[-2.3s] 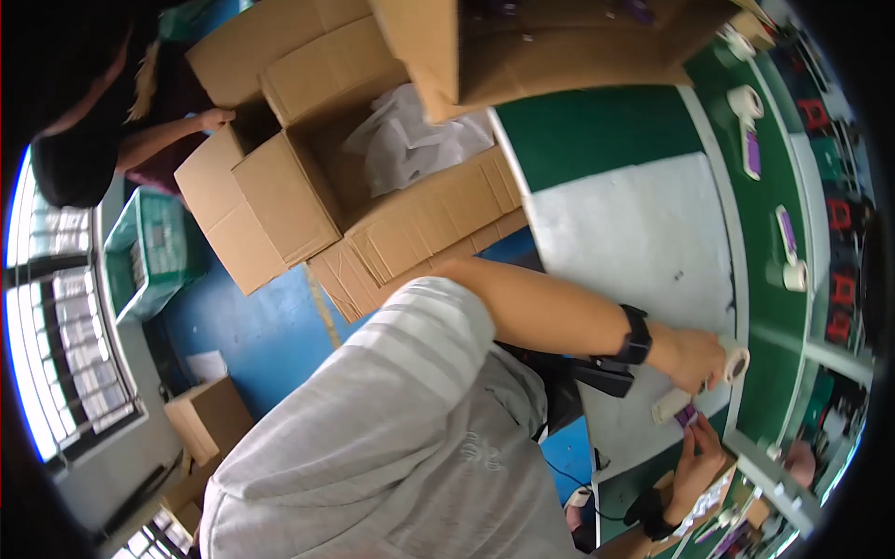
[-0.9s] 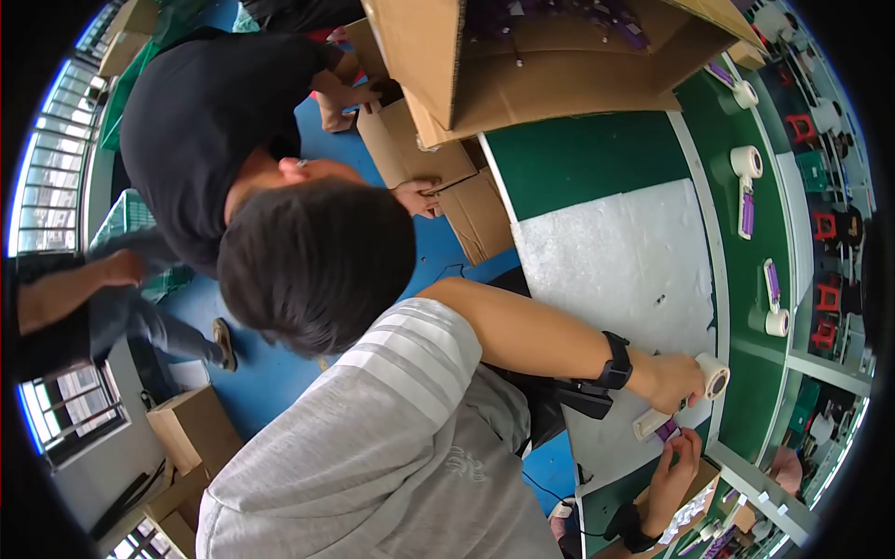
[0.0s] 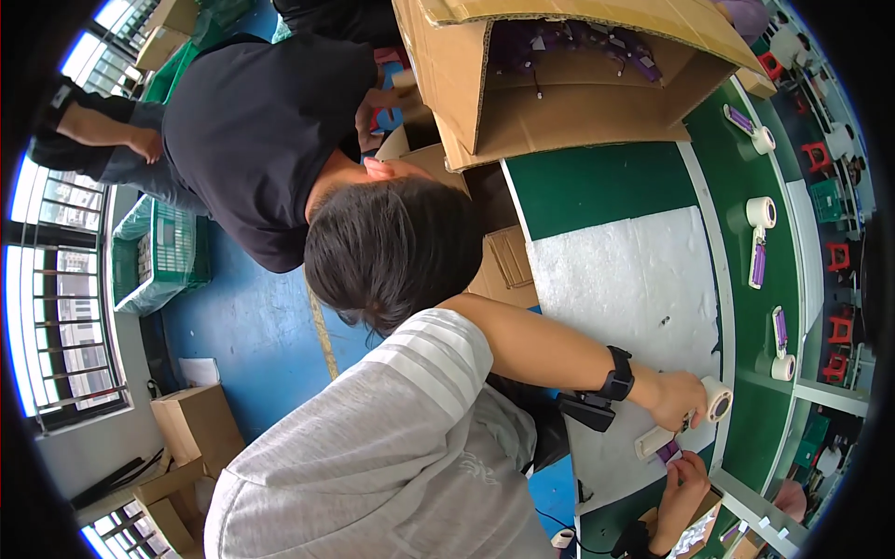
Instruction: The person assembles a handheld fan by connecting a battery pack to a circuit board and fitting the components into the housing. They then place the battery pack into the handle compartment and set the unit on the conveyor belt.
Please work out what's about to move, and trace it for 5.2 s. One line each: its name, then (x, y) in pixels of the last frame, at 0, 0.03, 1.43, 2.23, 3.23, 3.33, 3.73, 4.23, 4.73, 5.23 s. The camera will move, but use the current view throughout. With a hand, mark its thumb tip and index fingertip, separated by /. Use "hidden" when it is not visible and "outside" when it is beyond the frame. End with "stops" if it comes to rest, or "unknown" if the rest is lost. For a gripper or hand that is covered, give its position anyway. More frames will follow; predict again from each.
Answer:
purple battery pack: (670, 453) (669, 452) (667, 451) (663, 453) (673, 471) (671, 471) (665, 469) (661, 464) (640, 439) (642, 440)
right hand: (672, 469)/(676, 466) (671, 468)/(675, 466) (669, 469)/(675, 460) (673, 467)/(676, 465) (653, 488)/(675, 454) (655, 493)/(679, 454) (647, 486)/(687, 437) (639, 484)/(683, 441) (619, 452)/(661, 428) (614, 459)/(651, 438)

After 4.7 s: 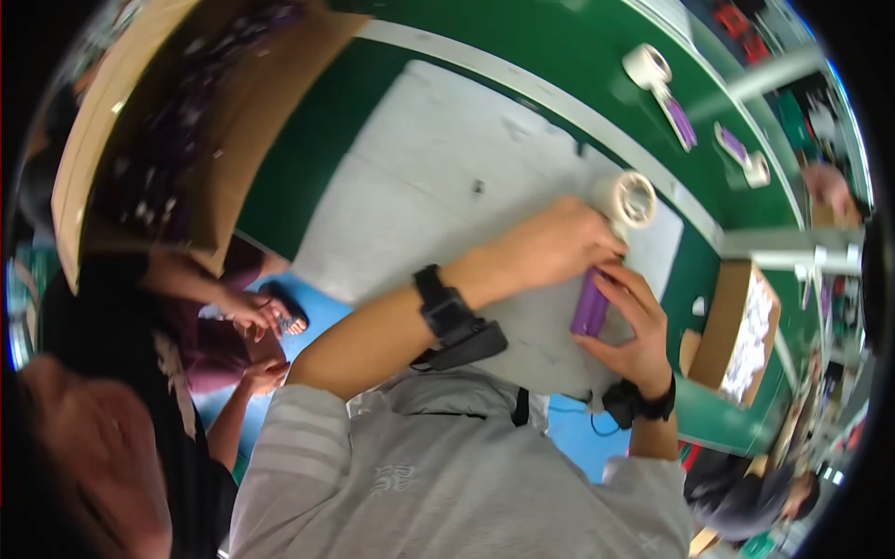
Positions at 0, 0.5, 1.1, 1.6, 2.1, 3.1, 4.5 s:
cream handheld fan housing: (615, 238) (609, 240) (610, 235) (610, 238) (611, 238) (610, 236) (747, 158)
purple battery pack: (592, 303) (594, 304) (595, 298) (595, 299) (595, 296) (592, 300) (740, 174)
left hand: (608, 254)/(620, 248) (596, 261)/(618, 252) (595, 257)/(621, 248) (595, 259)/(621, 250) (600, 278)/(619, 255) (587, 285)/(620, 248) (237, 51)/(193, 65)
right hand: (585, 331)/(599, 276) (582, 343)/(594, 298) (583, 332)/(600, 293) (585, 334)/(600, 293) (586, 328)/(610, 295) (594, 278)/(603, 268) (598, 249)/(598, 229)

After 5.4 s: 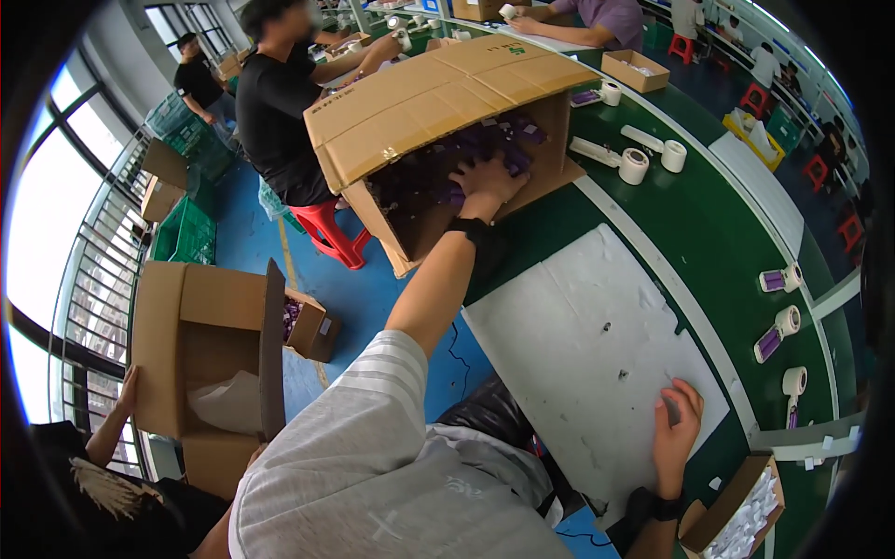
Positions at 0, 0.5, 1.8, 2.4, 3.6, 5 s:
cream handheld fan housing: (659, 148) (659, 148) (692, 170) (719, 273) (705, 358) (675, 392)
cream handheld fan housing: (615, 159) (615, 159) (693, 202) (725, 311) (735, 474) (723, 478)
left hand: (524, 179)/(493, 149) (536, 169)/(519, 138) (684, 223)/(680, 199) (735, 329)/(716, 317) (692, 392)/(706, 373) (479, 210)/(477, 190)
right hand: (658, 404)/(664, 394) (657, 402)/(662, 394) (661, 404)/(665, 400) (699, 391)/(707, 376) (723, 492)/(741, 474) (666, 414)/(683, 387)

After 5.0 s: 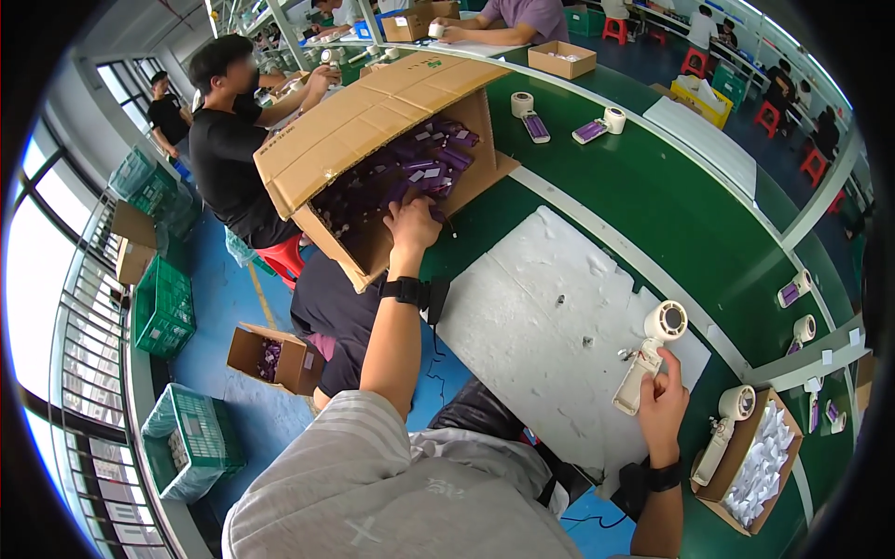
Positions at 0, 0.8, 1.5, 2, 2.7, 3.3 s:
purple battery pack: (424, 207) (693, 372) (653, 385) (659, 389) (653, 391) (665, 397)
left hand: (430, 221)/(426, 203) (676, 374)/(693, 335) (628, 375)/(636, 360) (637, 373)/(643, 360) (627, 359)/(641, 359) (635, 369)/(639, 363)
right hand: (649, 379)/(659, 350) (680, 369)/(704, 346) (642, 374)/(652, 368) (642, 375)/(654, 371) (640, 378)/(650, 372) (645, 378)/(656, 378)

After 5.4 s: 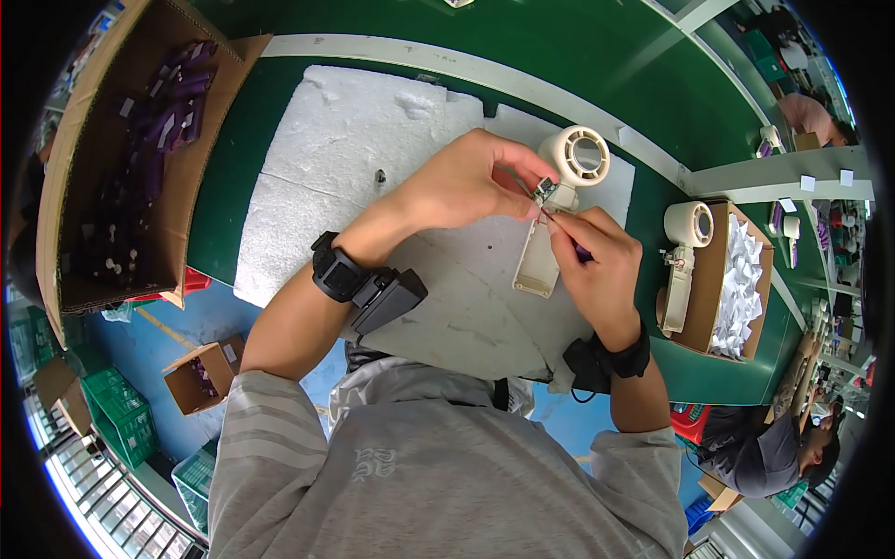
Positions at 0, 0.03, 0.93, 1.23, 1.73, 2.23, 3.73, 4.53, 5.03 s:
cream handheld fan housing: (557, 208) (557, 208) (557, 208) (557, 208) (557, 208) (557, 208) (561, 210) (539, 182) (542, 185)
purple battery pack: (582, 250) (582, 251) (577, 249) (582, 239) (575, 265) (590, 267) (590, 267) (582, 226) (578, 227)
left hand: (531, 216)/(554, 185) (531, 216)/(554, 185) (534, 215)/(558, 198) (533, 213)/(552, 196) (539, 218)/(555, 192) (536, 231)/(559, 202) (539, 215)/(570, 210) (518, 202)/(543, 180) (517, 202)/(547, 182)
right hand: (554, 225)/(553, 211) (553, 224)/(553, 212) (551, 219)/(569, 191) (549, 215)/(565, 189) (559, 211)/(568, 192) (567, 217)/(574, 201) (564, 242)/(580, 190) (595, 225)/(603, 212) (588, 251)/(594, 243)

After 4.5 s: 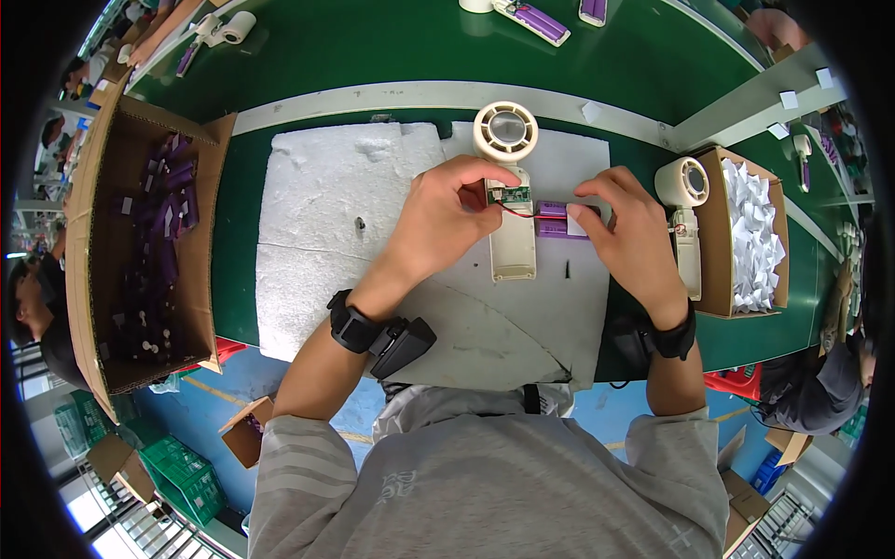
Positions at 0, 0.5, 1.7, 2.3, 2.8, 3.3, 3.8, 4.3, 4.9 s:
cream handheld fan housing: (509, 189) (515, 191) (506, 185) (504, 168) (498, 182) (500, 184) (504, 176) (505, 174) (503, 167)
purple battery pack: (562, 221) (558, 223) (552, 218) (558, 208) (556, 244) (539, 260) (514, 251) (515, 245) (517, 235)
small white adhesive backing paper: (576, 219) (576, 219) (566, 210) (765, 225) hidden hidden hidden hidden hidden
left hand: (495, 212)/(514, 185) (495, 213)/(518, 186) (491, 204)/(510, 179) (483, 185)/(500, 161) (484, 197)/(505, 172) (496, 209)/(510, 179) (494, 200)/(512, 175) (492, 203)/(513, 178) (501, 204)/(516, 175)
right hand: (580, 214)/(585, 198) (578, 243)/(581, 233) (569, 235)/(572, 231) (739, 223)/(745, 222) (545, 242)/(531, 183) (543, 320)/(507, 217) (518, 286)/(508, 219) (516, 285)/(508, 223) (514, 277)/(511, 210)

